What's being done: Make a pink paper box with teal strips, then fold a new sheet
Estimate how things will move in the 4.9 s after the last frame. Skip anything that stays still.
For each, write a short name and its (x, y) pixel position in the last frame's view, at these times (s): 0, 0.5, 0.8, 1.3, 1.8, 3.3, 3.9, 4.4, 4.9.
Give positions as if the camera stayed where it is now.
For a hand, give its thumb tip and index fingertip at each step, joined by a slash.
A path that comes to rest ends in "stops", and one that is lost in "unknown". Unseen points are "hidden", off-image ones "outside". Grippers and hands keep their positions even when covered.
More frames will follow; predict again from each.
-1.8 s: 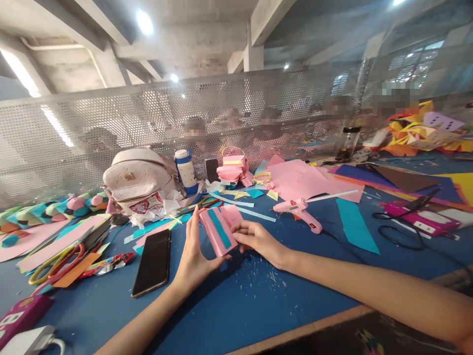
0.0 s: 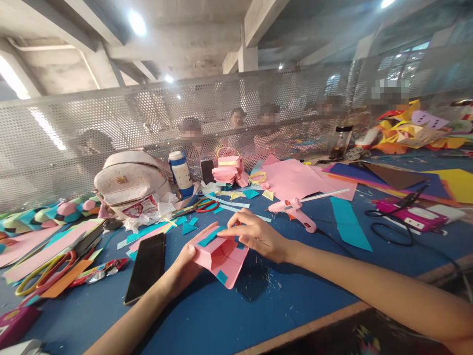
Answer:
left hand: (195, 242)/(217, 224) (199, 248)/(216, 223) (198, 249)/(215, 223) (200, 250)/(214, 221) (198, 251)/(211, 219) (202, 256)/(213, 219) (203, 258)/(211, 218) (203, 258)/(211, 218) (212, 268)/(202, 213)
right hand: (243, 239)/(218, 237) (238, 257)/(216, 241) (237, 278)/(211, 248) (236, 282)/(209, 251) (240, 253)/(216, 234) (238, 253)/(218, 233) (236, 288)/(210, 254) (236, 290)/(209, 252) (236, 233)/(221, 224)

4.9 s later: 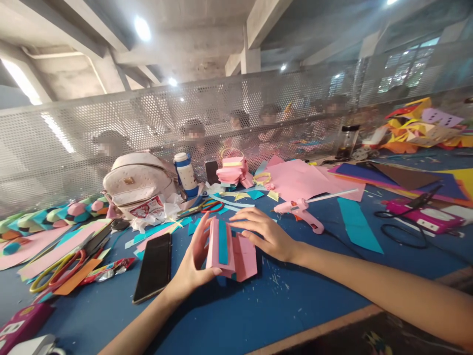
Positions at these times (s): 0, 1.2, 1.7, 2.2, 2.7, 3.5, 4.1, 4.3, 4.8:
pink paper box with teal strips: (228, 251) (220, 250) (216, 248) (217, 249) (220, 242) stops
left hand: (220, 267)/(208, 214) (230, 274)/(200, 221) (230, 271)/(195, 218) (231, 272)/(199, 221) (226, 269)/(195, 219) (224, 270)/(191, 216) (223, 274)/(194, 216) (223, 275)/(194, 216) (218, 271)/(192, 215)
right hand: (243, 233)/(227, 225) (240, 265)/(219, 233) (239, 276)/(221, 259) (228, 273)/(226, 273) (245, 214)/(248, 225) (240, 244)/(223, 237) (243, 258)/(222, 239) (244, 257)/(223, 238) (244, 278)/(220, 256)

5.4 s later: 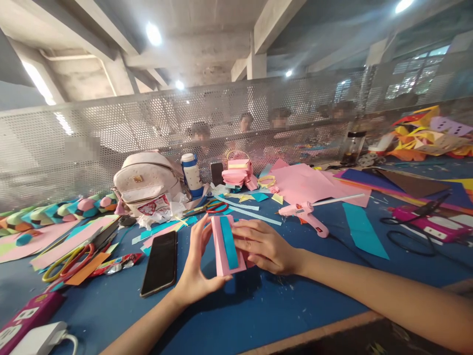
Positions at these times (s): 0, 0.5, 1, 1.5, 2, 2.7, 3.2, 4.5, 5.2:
pink paper box with teal strips: (229, 245) (227, 241) (237, 252) (229, 244) (230, 245) (237, 251) (237, 250) (227, 238) (230, 237)
left hand: (232, 276)/(206, 217) (229, 270)/(202, 217) (236, 287)/(211, 223) (230, 275)/(204, 218) (231, 277)/(205, 219) (233, 284)/(209, 220) (231, 283)/(207, 218) (214, 242)/(210, 213) (227, 265)/(209, 211)
right hand: (251, 261)/(229, 242) (252, 270)/(230, 251) (253, 247)/(234, 227) (253, 270)/(232, 258) (251, 264)/(230, 248) (249, 249)/(230, 228) (250, 247)/(231, 231) (246, 260)/(232, 223) (253, 263)/(236, 227)

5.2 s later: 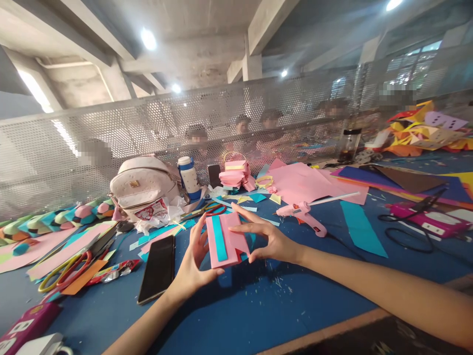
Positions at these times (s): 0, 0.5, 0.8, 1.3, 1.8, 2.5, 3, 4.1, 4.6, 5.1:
pink paper box with teal strips: (225, 240) (227, 242) (229, 244) (229, 250) (230, 246) (234, 249) (241, 257) (225, 243) (222, 239) (225, 244)
left hand: (223, 269)/(204, 214) (222, 279)/(207, 218) (227, 283)/(209, 220) (235, 286)/(210, 224) (234, 276)/(208, 226) (237, 280)/(216, 232) (231, 267)/(231, 238) (218, 242)/(225, 232) (222, 247)/(220, 233) (227, 256)/(220, 228)
right hand: (249, 266)/(231, 230) (250, 274)/(231, 237) (250, 279)/(230, 236) (247, 284)/(233, 220) (242, 242)/(239, 206) (241, 241)/(226, 226) (238, 246)/(223, 231) (225, 239)/(221, 229) (231, 230)/(222, 213) (232, 235)/(222, 225)

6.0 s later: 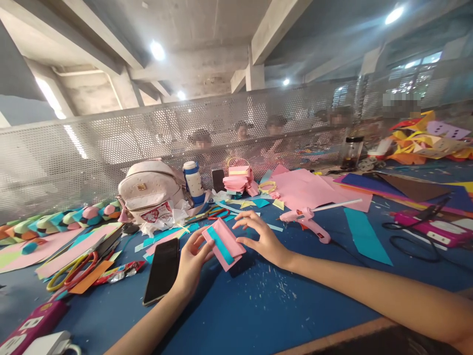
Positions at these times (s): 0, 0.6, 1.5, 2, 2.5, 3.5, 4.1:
pink paper box with teal strips: (223, 245) (219, 246) (226, 239) (228, 246) (232, 251) (231, 252) (234, 258)
left hand: (214, 239)/(212, 229) (219, 242)/(218, 234) (224, 250)/(213, 223) (217, 249)/(214, 226) (223, 245)/(226, 238) (227, 260)/(219, 233) (223, 252)/(222, 236)
right hand: (237, 239)/(233, 230) (234, 258)/(220, 240) (235, 240)/(228, 230) (236, 237)/(231, 226) (238, 237)/(232, 227) (227, 233)/(226, 237) (285, 292)/(266, 297)

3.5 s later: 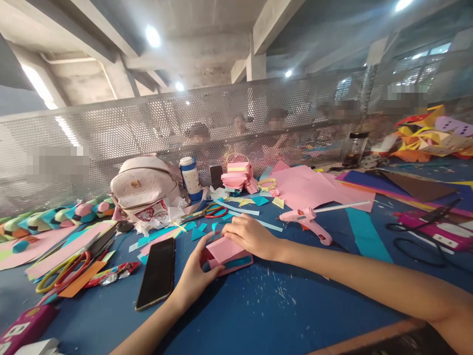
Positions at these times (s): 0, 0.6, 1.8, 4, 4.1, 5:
pink paper box with teal strips: (228, 254) (231, 262) (228, 230) (240, 248) stops
left hand: (224, 263)/(216, 234) (219, 255)/(219, 237) (221, 232)/(218, 217) (228, 241)/(229, 231) stops
right hand: (224, 234)/(222, 238) (285, 303)/(264, 308) (244, 235)/(236, 226) (244, 225)/(232, 221) stops

